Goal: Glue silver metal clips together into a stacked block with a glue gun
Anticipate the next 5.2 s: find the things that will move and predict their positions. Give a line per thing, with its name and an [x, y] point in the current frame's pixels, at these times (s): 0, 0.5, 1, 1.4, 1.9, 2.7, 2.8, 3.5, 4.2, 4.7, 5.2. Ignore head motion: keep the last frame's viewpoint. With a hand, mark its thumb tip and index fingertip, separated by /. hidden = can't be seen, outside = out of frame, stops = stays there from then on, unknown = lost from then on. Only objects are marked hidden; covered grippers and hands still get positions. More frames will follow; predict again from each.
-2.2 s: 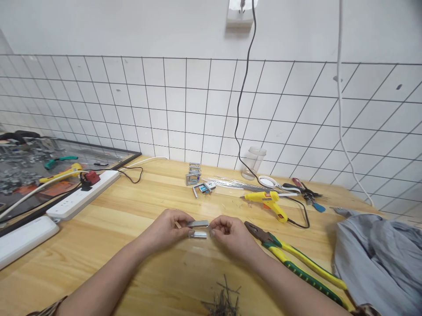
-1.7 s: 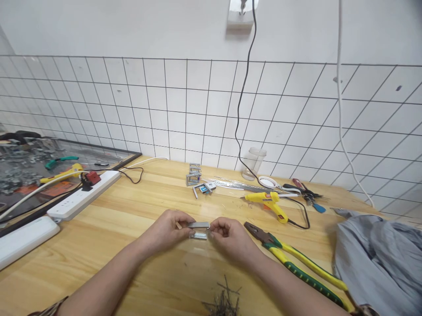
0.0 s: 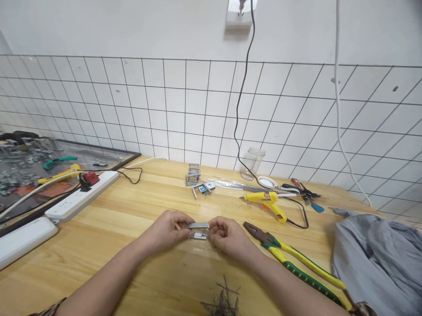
right hand: [209, 240]/[206, 232] [214, 238]/[207, 234] [214, 238]/[207, 234] [214, 236]/[208, 232] [215, 239]/[207, 233] [214, 239]/[206, 232] [211, 241]/[206, 232] [210, 241]/[207, 231] [206, 228]/[203, 229] [204, 226]/[201, 228] [207, 224]/[203, 227]

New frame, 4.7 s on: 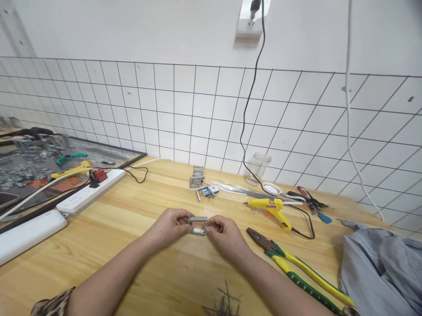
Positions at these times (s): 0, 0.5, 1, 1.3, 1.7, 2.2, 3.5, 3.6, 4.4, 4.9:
right hand: [207, 229]/[204, 231] [210, 227]/[206, 230] [211, 226]/[206, 230] [210, 227]/[204, 230] [210, 229]/[205, 230] [207, 232]/[204, 229] [213, 226]/[211, 230] [212, 226]/[210, 230] [216, 221]/[218, 224] [207, 226]/[212, 228]

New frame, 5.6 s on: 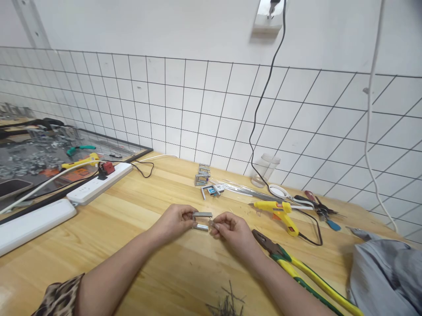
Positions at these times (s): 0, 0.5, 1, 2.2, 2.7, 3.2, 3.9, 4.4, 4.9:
U-shaped frame of silver staple strips: [201, 220] [201, 221] [201, 219] [183, 175] [186, 174] [186, 174] [185, 176] stops
left hand: [194, 224]/[201, 220] [196, 224]/[201, 221] [196, 223]/[201, 220] [183, 175]/[181, 174] [184, 173]/[182, 171] [184, 172]/[182, 171] [184, 173]/[183, 173] stops
right hand: [211, 223]/[214, 224] [209, 229]/[213, 221] [218, 238]/[215, 216] [217, 228]/[215, 216] stops

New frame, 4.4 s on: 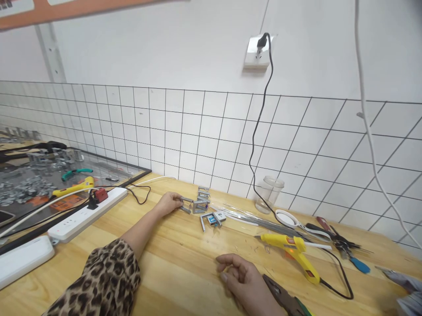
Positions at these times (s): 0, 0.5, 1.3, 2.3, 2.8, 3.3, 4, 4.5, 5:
U-shaped frame of silver staple strips: [185, 205] [184, 204] [183, 204] [178, 208] [188, 211] [187, 211] [182, 209] [196, 237] [195, 240]
left hand: [185, 200]/[184, 200] [183, 200]/[182, 200] [181, 201]/[181, 201] [180, 201]/[180, 202] [194, 202]/[194, 202] [195, 203]/[194, 203] [190, 200]/[189, 206] [206, 229]/[202, 230] [201, 232]/[201, 226]
right hand: [219, 273]/[216, 264] [219, 270]/[216, 264] [196, 204]/[197, 200] [189, 202]/[192, 197] [197, 203]/[199, 198] [198, 201]/[200, 197] [193, 204]/[194, 203] [206, 230]/[211, 230] [209, 234]/[205, 226]

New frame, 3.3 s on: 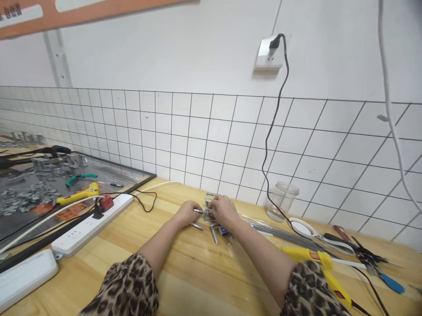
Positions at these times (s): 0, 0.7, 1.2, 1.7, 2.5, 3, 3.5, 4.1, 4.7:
U-shaped frame of silver staple strips: [196, 219] [194, 219] [212, 251] [212, 255] [216, 262] [217, 263] [216, 264] [196, 257] [188, 244]
small silver metal clip: hidden hidden [221, 241] [219, 241] [227, 245] [225, 246] [233, 250] [240, 243] [225, 216]
left hand: [204, 210]/[203, 210] [201, 209]/[200, 215] [224, 243]/[218, 243] [220, 248]/[216, 239] [225, 253]/[220, 242] [225, 251]/[220, 243] [220, 249]/[217, 241] [201, 242]/[201, 237] [198, 219]/[197, 230]
right hand: [208, 208]/[210, 203] [205, 213]/[206, 212] [223, 243]/[226, 242] [226, 248]/[220, 238] [231, 251]/[224, 236] [229, 251]/[223, 249] [238, 253]/[234, 247] [246, 241]/[242, 234] [224, 210]/[223, 214]

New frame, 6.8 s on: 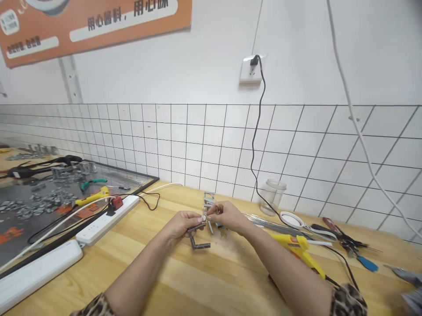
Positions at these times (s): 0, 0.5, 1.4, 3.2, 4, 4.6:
U-shaped frame of silver staple strips: [196, 238] [206, 267] [209, 270] [205, 255] [205, 258] [203, 258]
small silver metal clip: [204, 218] [216, 239] [219, 249] [230, 251] [225, 252] [220, 253]
left hand: [207, 218]/[205, 225] [220, 244]/[215, 249] [222, 259]/[218, 250] [214, 246]/[211, 240] stops
right hand: [206, 215]/[209, 217] [214, 240]/[219, 242] [217, 244]/[225, 251] [236, 263]/[223, 245] unknown

